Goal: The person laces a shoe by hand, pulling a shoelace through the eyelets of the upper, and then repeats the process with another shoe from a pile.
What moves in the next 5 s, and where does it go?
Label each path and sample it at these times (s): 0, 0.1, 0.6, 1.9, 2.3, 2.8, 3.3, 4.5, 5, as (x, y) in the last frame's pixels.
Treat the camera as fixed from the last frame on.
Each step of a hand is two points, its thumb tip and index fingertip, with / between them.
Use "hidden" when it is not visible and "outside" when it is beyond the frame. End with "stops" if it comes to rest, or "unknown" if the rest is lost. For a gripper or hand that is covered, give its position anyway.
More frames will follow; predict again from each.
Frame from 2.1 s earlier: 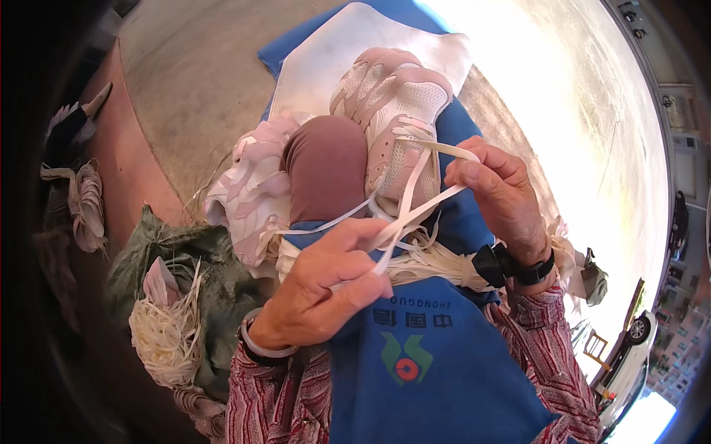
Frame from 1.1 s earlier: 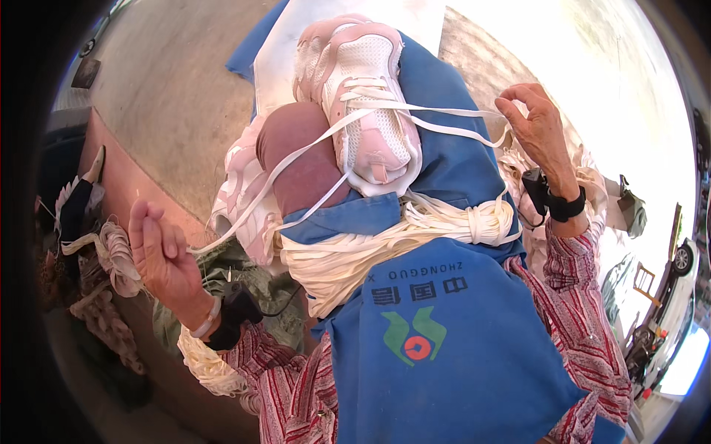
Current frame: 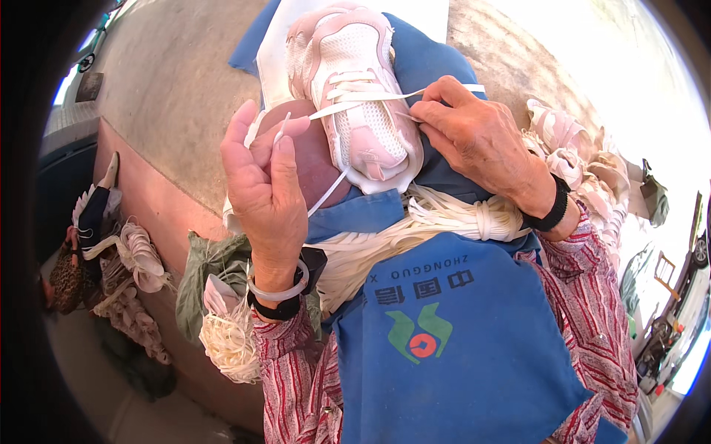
pink and white shoe upper: (364, 105) (364, 105) (364, 105) (364, 105) (364, 105) (364, 102) (363, 101) (339, 95) (343, 86)
white flat shoelace: (358, 100) (359, 99) (357, 100) (354, 98) (351, 101) (358, 91) (355, 90) (329, 91) (330, 90)
left hand: (278, 134)/(285, 120) (296, 140)/(300, 128) (311, 134)/(314, 124) (312, 121)/(320, 111) (311, 121)/(319, 107) (316, 113)/(319, 102) (323, 108)/(317, 108) (334, 140)/(310, 110) (339, 138)/(323, 107)
right hand: (429, 126)/(425, 118) (429, 123)/(424, 116) (417, 105)/(413, 101) (402, 102)/(399, 97) (399, 114)/(412, 97) (412, 124)/(394, 100) (399, 113)/(394, 97) (347, 118)/(351, 107) (345, 113)/(346, 108)

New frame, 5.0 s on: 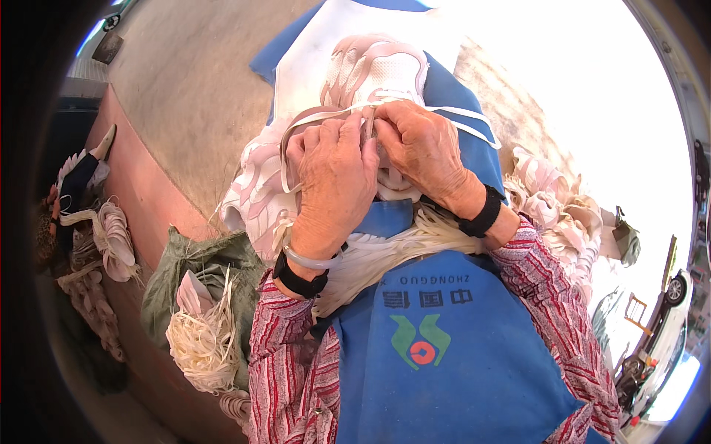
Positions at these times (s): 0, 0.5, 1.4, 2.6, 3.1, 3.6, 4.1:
pink and white shoe upper: (386, 102) (389, 97) (405, 114) (392, 118) (392, 116) (390, 116) (393, 109)
white flat shoelace: (372, 103) (378, 97) (407, 111) (381, 107) (382, 106) (380, 108) (395, 111)
left hand: (369, 146)/(363, 116) (357, 141)/(359, 113) (400, 236)/(407, 220) (380, 142)/(373, 135) (378, 139)/(377, 131) (380, 136)/(379, 127) (317, 152)/(320, 156)
right hand: (381, 125)/(380, 122) (374, 126)/(378, 125) (432, 208)/(438, 199) (412, 133)/(411, 134) (411, 136)/(406, 135) (408, 134)/(403, 124) (368, 168)/(357, 153)

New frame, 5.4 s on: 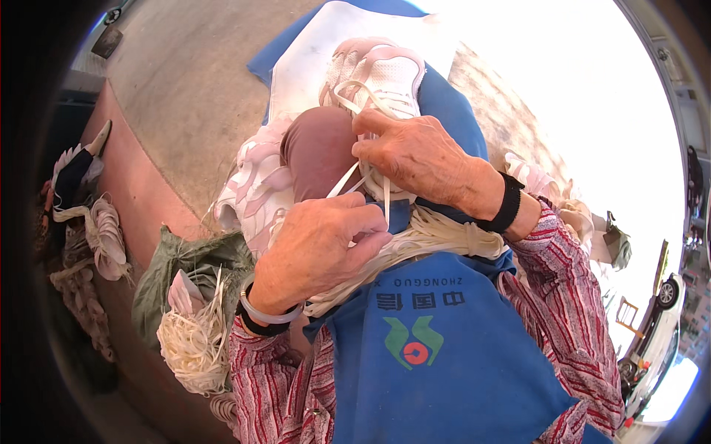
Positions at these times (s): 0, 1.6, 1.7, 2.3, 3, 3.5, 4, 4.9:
pink and white shoe upper: (389, 107) (397, 125) (398, 125) (402, 120) (399, 115) (408, 100) stops
white flat shoelace: (369, 105) (393, 130) (394, 129) (396, 128) (393, 151) (393, 143) (381, 147) (364, 136)
left hand: (380, 237)/(370, 236) (390, 188)/(385, 178) (389, 185)/(390, 178) (398, 162)/(403, 166) (383, 167)/(398, 166) (361, 183)/(369, 204) (107, 217)/(115, 194) (302, 149)/(305, 135)
right hand: (377, 156)/(364, 146) (414, 143)/(424, 123) (414, 144)/(424, 122) (438, 146)/(431, 131) (435, 178)/(431, 163) (435, 171)/(427, 168) (428, 148)/(398, 134) (426, 88)/(389, 102)

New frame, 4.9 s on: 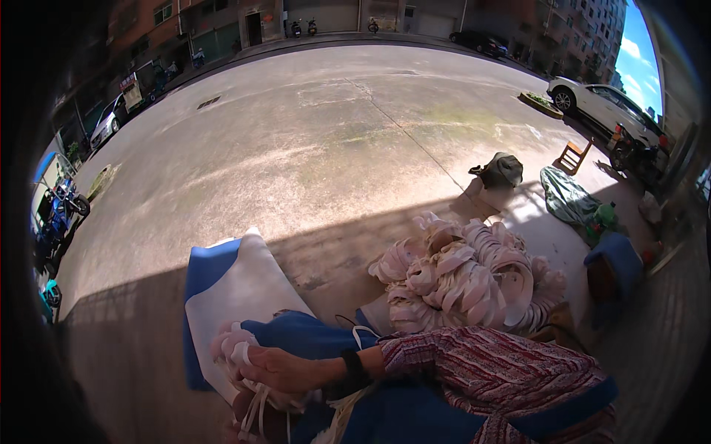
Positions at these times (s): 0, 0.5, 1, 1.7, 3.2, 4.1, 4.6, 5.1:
pink and white shoe upper: (239, 350) (239, 350) (239, 350) (268, 365) (273, 369) (272, 363) (267, 379) (266, 377)
white flat shoelace: (258, 400) (265, 401) (264, 398) (262, 385) (263, 371) (266, 377) (261, 394) (259, 392)
left hand: (247, 425)/(244, 417) (277, 419)/(288, 416) (295, 407)/(301, 403) (274, 389)/(271, 388) (274, 387)/(266, 386) (272, 389)/(268, 391) (300, 404)/(312, 400) (272, 391)/(282, 383)
right hand: (242, 368)/(243, 383) (279, 401)/(267, 401) (293, 402)/(294, 396) (293, 379)/(295, 399) (291, 390)/(308, 405) (311, 387)/(328, 404) (288, 374)/(287, 371) (281, 372)/(280, 370)

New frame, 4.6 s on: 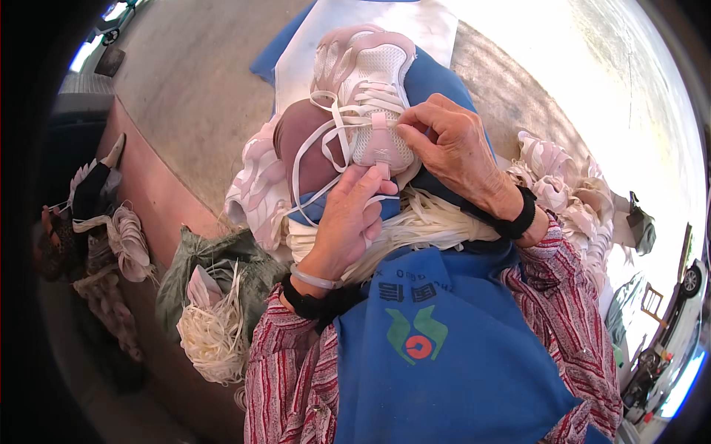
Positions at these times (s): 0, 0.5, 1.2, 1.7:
white flat shoelace: (347, 120) (345, 115) (348, 117) (373, 116)
left hand: (374, 171)/(387, 177) (360, 127)/(380, 130) (363, 125)/(383, 127) (333, 198)/(337, 193)
right hand: (408, 129)/(408, 126) (400, 120)/(400, 117) (402, 120)/(398, 113) (494, 57)/(487, 74)

